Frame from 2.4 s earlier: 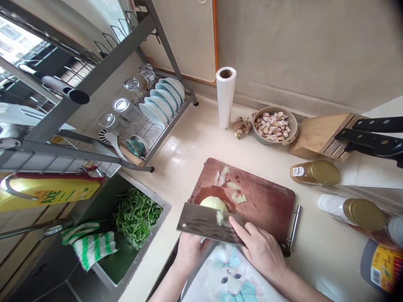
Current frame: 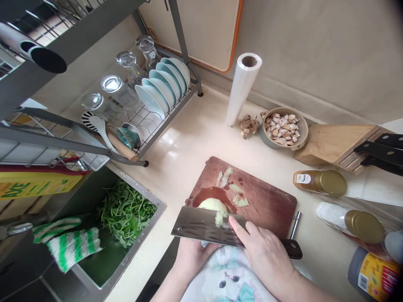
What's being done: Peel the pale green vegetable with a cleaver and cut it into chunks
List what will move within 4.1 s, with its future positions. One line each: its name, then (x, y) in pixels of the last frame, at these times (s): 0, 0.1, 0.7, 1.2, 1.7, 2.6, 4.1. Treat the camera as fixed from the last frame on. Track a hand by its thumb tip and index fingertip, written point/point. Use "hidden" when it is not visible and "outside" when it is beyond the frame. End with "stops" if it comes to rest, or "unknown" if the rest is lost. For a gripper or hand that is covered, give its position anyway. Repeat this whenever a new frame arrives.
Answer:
steel cleaver with black handle: (212, 227) (212, 226) (208, 219) (213, 218) (214, 214) (214, 210) (214, 204)
round pale green vegetable: (212, 215) (212, 214) (212, 219) (213, 219) (213, 220) (214, 221) (208, 222)
left hand: (218, 241)/(215, 227) (218, 242)/(215, 227) (217, 241)/(212, 226) (218, 241)/(212, 225) (219, 241)/(213, 221) (217, 240)/(214, 215) (215, 236)/(205, 214)
right hand: (252, 238)/(232, 219) (251, 238)/(231, 218) (245, 229)/(227, 212) (252, 233)/(232, 214) (252, 230)/(233, 213) (247, 226)/(231, 210) (233, 225)/(223, 209)

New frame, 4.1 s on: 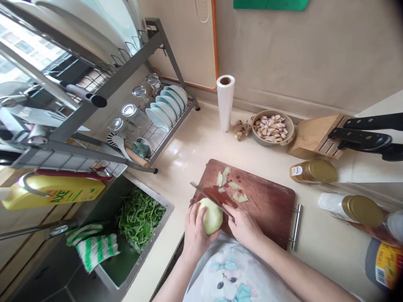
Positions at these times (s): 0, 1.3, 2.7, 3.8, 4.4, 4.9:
steel cleaver with black handle: (214, 200) (204, 221) (200, 212) (205, 219) (205, 200) (211, 213)
round pale green vegetable: (209, 216) (208, 208) (208, 212) (207, 209) (209, 214) (209, 214)
left hand: (217, 229)/(206, 208) (215, 231)/(211, 218) (214, 229)/(209, 218) (214, 229)/(211, 220) (214, 226)/(208, 213) (214, 227)/(208, 219)
right hand: (232, 217)/(223, 205) (239, 230)/(222, 213) (233, 216)/(217, 204) (240, 220)/(221, 208) (232, 208)/(220, 198) (244, 226)/(227, 208)

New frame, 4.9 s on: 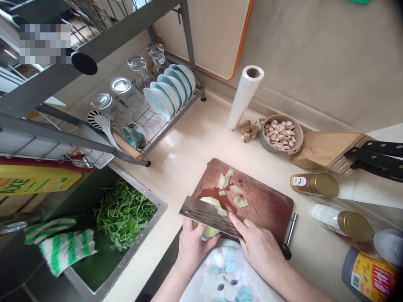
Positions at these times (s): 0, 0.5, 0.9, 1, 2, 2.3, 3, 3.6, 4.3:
steel cleaver with black handle: (212, 218) (211, 210) (226, 208) (227, 210) (216, 224) (220, 215) (219, 213) (216, 212) (226, 200)
round pale green vegetable: (208, 218) (209, 221) (210, 218) (210, 218) (216, 219) (216, 225) (216, 226) (216, 226) (216, 223)
left hand: (214, 233)/(208, 224) (215, 233)/(209, 216) (207, 237)/(208, 209) (211, 238)/(208, 210) (221, 238)/(219, 226) (224, 235)/(221, 222) (224, 235)/(220, 223) (222, 235)/(220, 221) (216, 247)/(231, 226)
right hand: (247, 236)/(230, 214) (241, 230)/(228, 210) (240, 230)/(230, 217) (236, 227)/(227, 213) (251, 255)/(235, 227) (246, 241)/(235, 219) (246, 235)/(234, 215) (249, 228)/(233, 213) (245, 218)/(233, 204)

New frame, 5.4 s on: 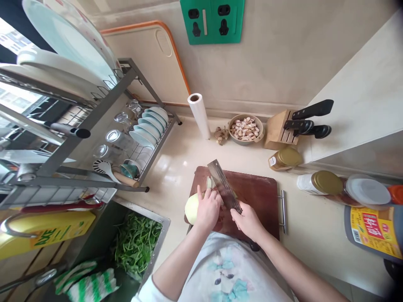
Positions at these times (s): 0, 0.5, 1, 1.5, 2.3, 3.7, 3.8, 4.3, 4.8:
steel cleaver with black handle: (224, 186) (215, 207) (200, 219) (197, 217) (199, 213) (198, 196) (201, 195) (204, 198) (206, 196)
round pale green vegetable: (195, 209) (200, 208) (199, 206) (200, 205) (201, 204) (199, 209) stops
left hand: (218, 199)/(220, 202) (199, 219)/(201, 209) (194, 223)/(196, 225) (199, 226)/(200, 222) (202, 223)/(202, 216) (203, 217)/(200, 204) (204, 217)/(201, 203) (203, 217)/(201, 203) (203, 222)/(201, 202)
right hand: (232, 210)/(230, 212) (236, 226)/(226, 212) (230, 241)/(216, 219) (225, 241)/(213, 217) (228, 236)/(215, 213) (220, 211)/(212, 202) (222, 209)/(214, 202) (227, 218)/(215, 205) (222, 211)/(215, 202)

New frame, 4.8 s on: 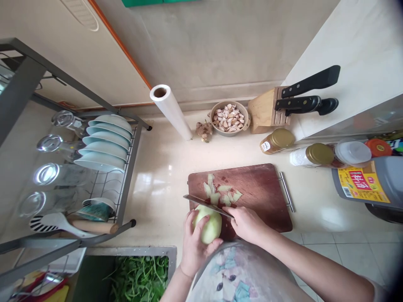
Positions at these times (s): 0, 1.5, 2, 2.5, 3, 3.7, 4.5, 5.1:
steel cleaver with black handle: (210, 206) (210, 235) (219, 234) (217, 230) (216, 211) (220, 227) (216, 224) (227, 208)
round pale green vegetable: (207, 224) (214, 220) (214, 219) (214, 218) (215, 225) (218, 228) stops
left hand: (217, 239)/(208, 217) (221, 246)/(219, 240) (223, 244)/(220, 238) (224, 240)/(220, 235) (223, 237)/(218, 224) (227, 240)/(219, 230) (227, 237)/(220, 229) (227, 235)/(219, 222)
right hand: (234, 217)/(222, 209) (248, 247)/(227, 226) (258, 252)/(236, 228) (257, 247)/(235, 225) (245, 226)/(229, 211) (260, 243)/(238, 225) (252, 236)/(233, 221) (248, 222)/(235, 216)

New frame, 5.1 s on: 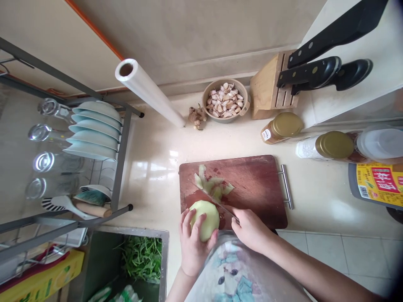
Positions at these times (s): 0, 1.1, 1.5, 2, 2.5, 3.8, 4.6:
steel cleaver with black handle: (216, 201) (202, 211) (202, 212) (199, 204) (202, 211) (223, 211) (254, 206)
round pale green vegetable: (203, 221) (203, 227) (203, 226) (202, 224) (197, 219) (194, 223) (194, 223)
left hand: (213, 228)/(205, 215) (210, 233)/(205, 218) (209, 234)/(206, 218) (209, 232)/(205, 216) (203, 233)/(197, 210) (214, 205)/(219, 203) (202, 193)/(207, 170)
right hand: (235, 218)/(223, 210) (228, 232)/(218, 215) (232, 228)/(221, 221) (224, 218)/(216, 214) (229, 235)/(217, 215) (240, 221)/(232, 216) (263, 228)/(265, 231)

